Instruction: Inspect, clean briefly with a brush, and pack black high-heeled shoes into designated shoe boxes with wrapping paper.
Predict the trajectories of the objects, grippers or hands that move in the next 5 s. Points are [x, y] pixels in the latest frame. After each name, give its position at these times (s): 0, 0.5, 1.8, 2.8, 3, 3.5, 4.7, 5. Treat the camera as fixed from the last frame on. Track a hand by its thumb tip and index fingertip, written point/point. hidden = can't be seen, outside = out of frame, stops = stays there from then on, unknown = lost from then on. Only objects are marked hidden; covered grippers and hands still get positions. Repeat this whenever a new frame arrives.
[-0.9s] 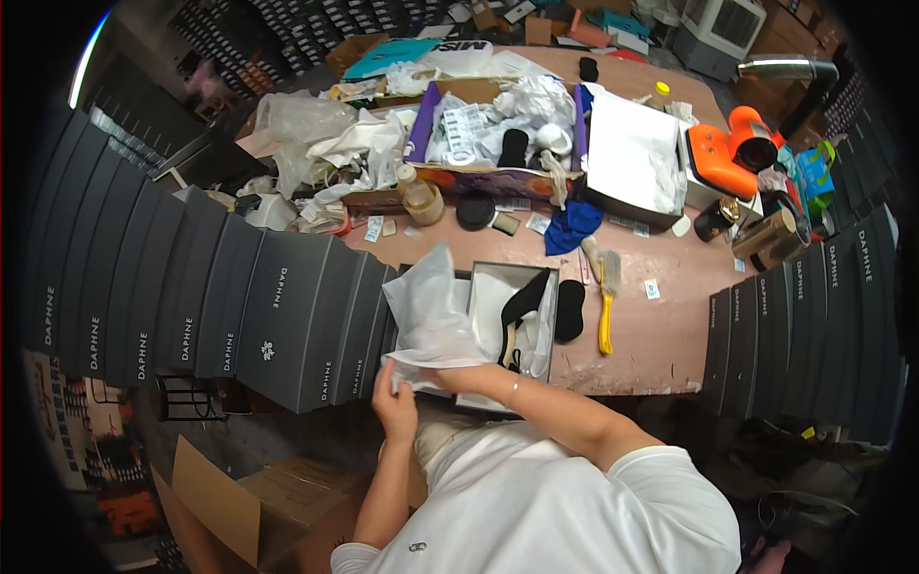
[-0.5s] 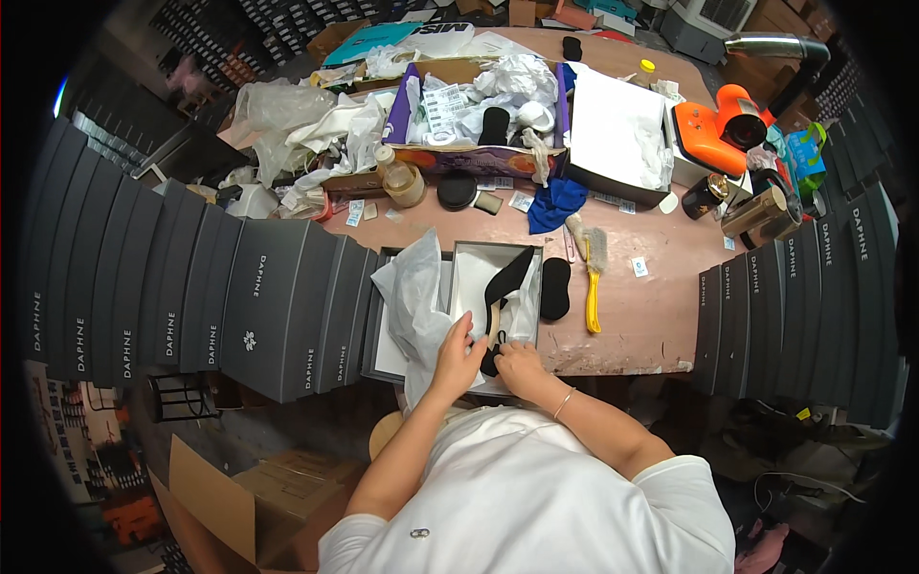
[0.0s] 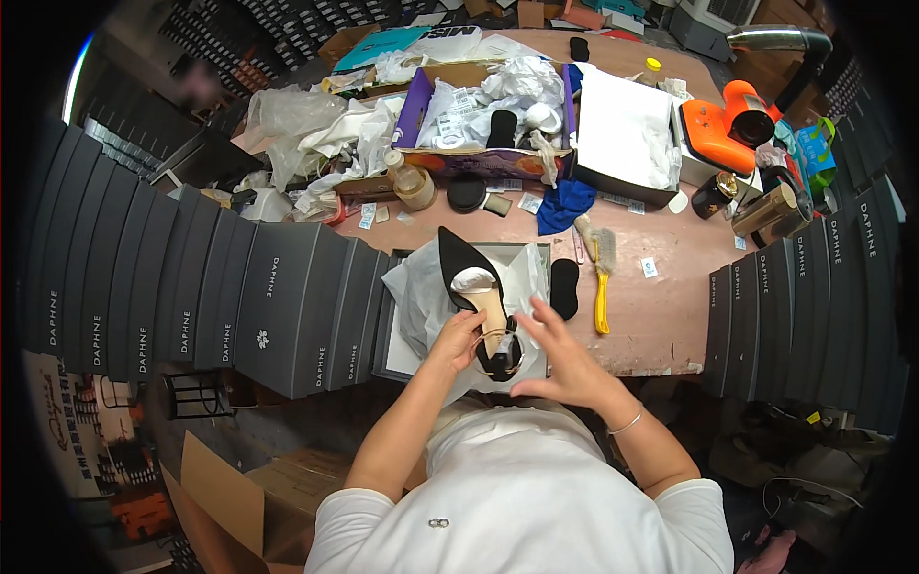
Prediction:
black high-heeled shoe: [477, 298] [562, 292] [532, 355] [570, 291] [587, 314] [653, 299] stops
black high-heeled shoe: hidden hidden hidden hidden hidden hidden [431, 349] [438, 369]
white translucent shoe bag: [416, 301] [416, 301] [416, 301] [416, 301] [416, 301] [417, 315] [357, 352] [365, 355]
white translucent shoe bag: [527, 280] [527, 280] [481, 269] [572, 280] [587, 307] [649, 291] stops
left hand: [483, 311]/[490, 311] [496, 297]/[496, 290] [477, 303]/[487, 285] [559, 393]/[580, 384] [572, 417]/[593, 407] [458, 400]/[441, 365] [389, 356]/[392, 347] [402, 367]/[403, 357]
right hand: [512, 384]/[516, 315] [558, 393]/[559, 325] [585, 373]/[525, 345] [555, 341]/[557, 309] [591, 318]/[580, 294] [585, 346]/[587, 308] [464, 303]/[454, 289] [474, 308]/[463, 296]

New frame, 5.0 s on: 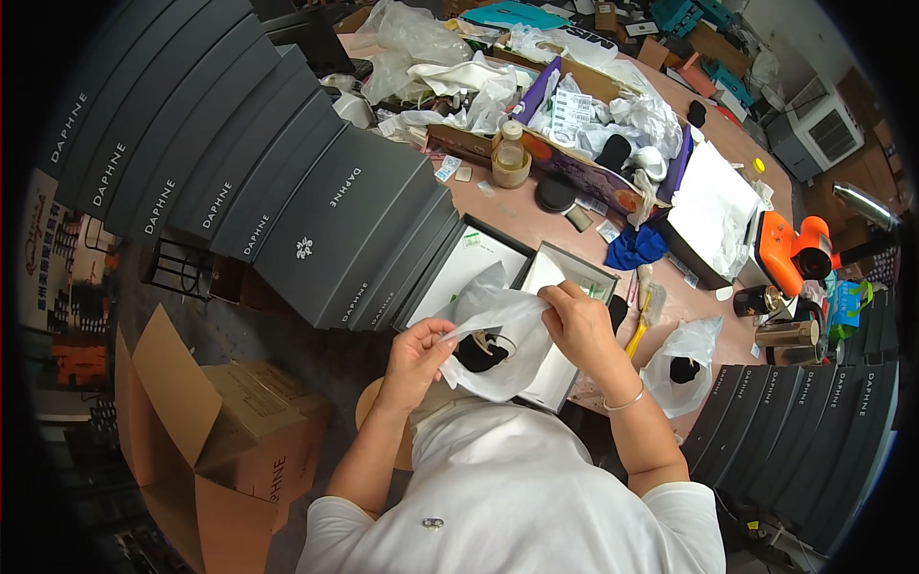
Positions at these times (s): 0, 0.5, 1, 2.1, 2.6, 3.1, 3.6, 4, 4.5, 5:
white translucent shoe bag: [500, 333] [478, 322] [667, 334] [568, 310] [593, 357] [664, 371] [664, 371] [664, 371] [664, 371] hidden
white translucent shoe bag: [682, 363] [682, 363] [682, 363] [682, 363] [682, 363] [682, 366] [596, 325] [554, 326] [558, 328] hidden
gray DAPHNE shoe box lid: [464, 268] [464, 268] [464, 268] [464, 268] [464, 268] [464, 268] [464, 268] [480, 286] [521, 288] [563, 321]
left hand: [453, 338]/[457, 328] [435, 351]/[461, 342] [567, 402]/[557, 350] [527, 338]/[538, 341] [571, 333]/[575, 329] [656, 352]/[659, 373] [560, 294]/[539, 261] [488, 322]/[484, 309] [469, 337]/[476, 334] [500, 323]/[498, 320]
right hand: [549, 310]/[544, 294] [475, 377]/[463, 371] [614, 357]/[601, 332] [522, 395]/[541, 357] [666, 383]/[702, 353] [669, 412]/[668, 400] [580, 394]/[616, 348] [560, 357]/[580, 327] [577, 365]/[603, 327] [570, 348]/[586, 335]

